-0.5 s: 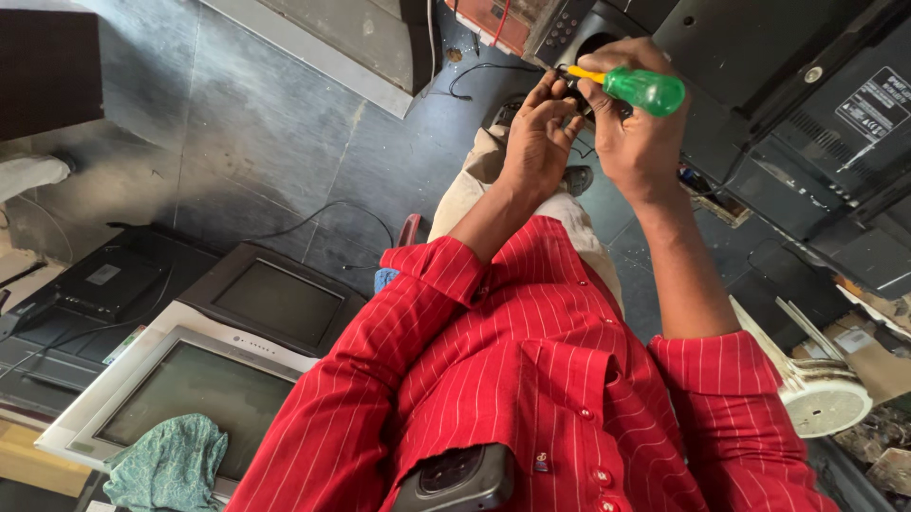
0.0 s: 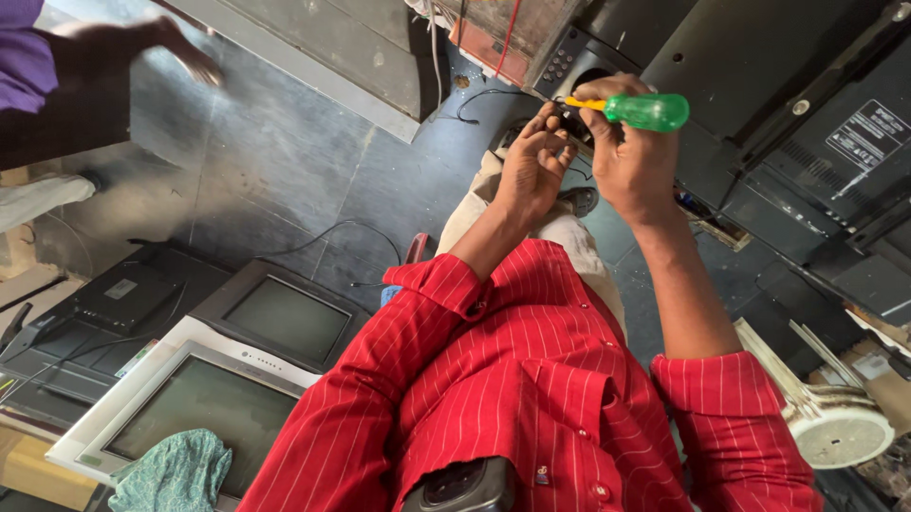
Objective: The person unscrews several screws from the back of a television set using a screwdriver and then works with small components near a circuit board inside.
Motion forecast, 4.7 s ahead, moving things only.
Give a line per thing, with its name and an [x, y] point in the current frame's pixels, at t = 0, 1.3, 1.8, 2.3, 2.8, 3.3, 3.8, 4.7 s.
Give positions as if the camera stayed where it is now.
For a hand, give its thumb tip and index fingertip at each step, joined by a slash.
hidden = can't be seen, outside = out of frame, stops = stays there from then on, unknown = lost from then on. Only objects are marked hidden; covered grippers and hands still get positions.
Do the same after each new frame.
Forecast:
green-handled screwdriver with yellow shaft: [618, 108] [608, 114] [688, 106] [580, 73] [484, 41] [479, 71] [417, 97] [432, 42]
small dark electronic component: [562, 117] [532, 115] [515, 130] [501, 126] hidden hidden hidden hidden
left hand: [558, 140]/[553, 104] [517, 109]/[525, 105] [509, 110]/[508, 120] [479, 119]/[486, 120] [487, 54]/[498, 35] [482, 55]/[480, 63] [423, 75]/[414, 44] [438, 76]/[391, 23]
right hand: [579, 105]/[583, 97] [559, 104]/[563, 93] [615, 92]/[623, 83] [550, 62]/[552, 55] [516, 49]/[514, 21] [500, 71]/[504, 32] [441, 80]/[429, 35] [467, 60]/outside

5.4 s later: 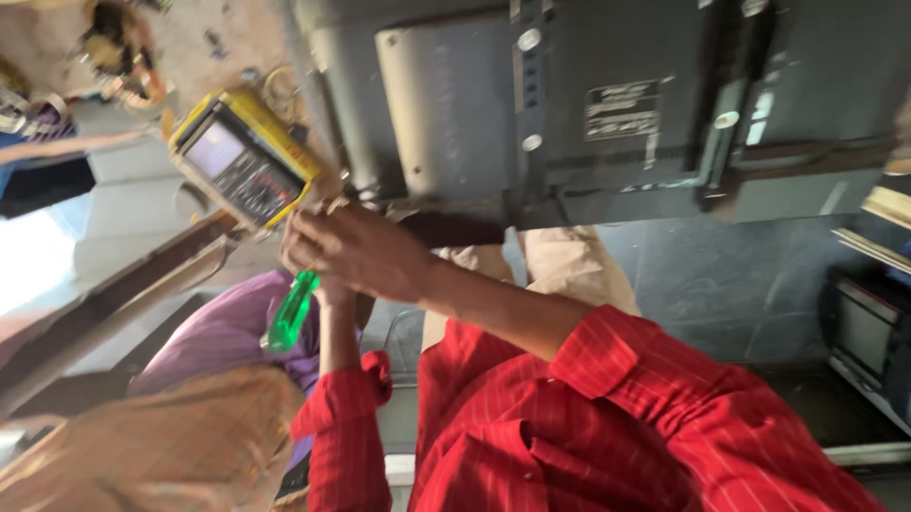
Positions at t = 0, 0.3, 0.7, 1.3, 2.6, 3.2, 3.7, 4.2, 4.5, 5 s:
green-handled screwdriver with yellow shaft: [306, 280] [297, 279] [302, 298] [286, 302] [344, 294] [691, 322] [742, 331] [643, 254] [614, 230] [545, 240]
left hand: [337, 228]/[315, 214] [342, 230]/[316, 211] [342, 223]/[314, 204] [343, 219]/[321, 209] [354, 196]/[332, 180] outside [261, 93]/[260, 100] [490, 258]/[494, 235] [490, 269]/[489, 215] [486, 295]/[498, 274]
right hand: [329, 260]/[301, 246] [330, 272]/[300, 250] [326, 282]/[296, 257] [320, 282]/[296, 257] [356, 277]/[329, 259] [647, 300]/[656, 284] [724, 343]/[729, 334] [648, 269]/[639, 251] [620, 244]/[609, 225] [554, 251]/[544, 237]

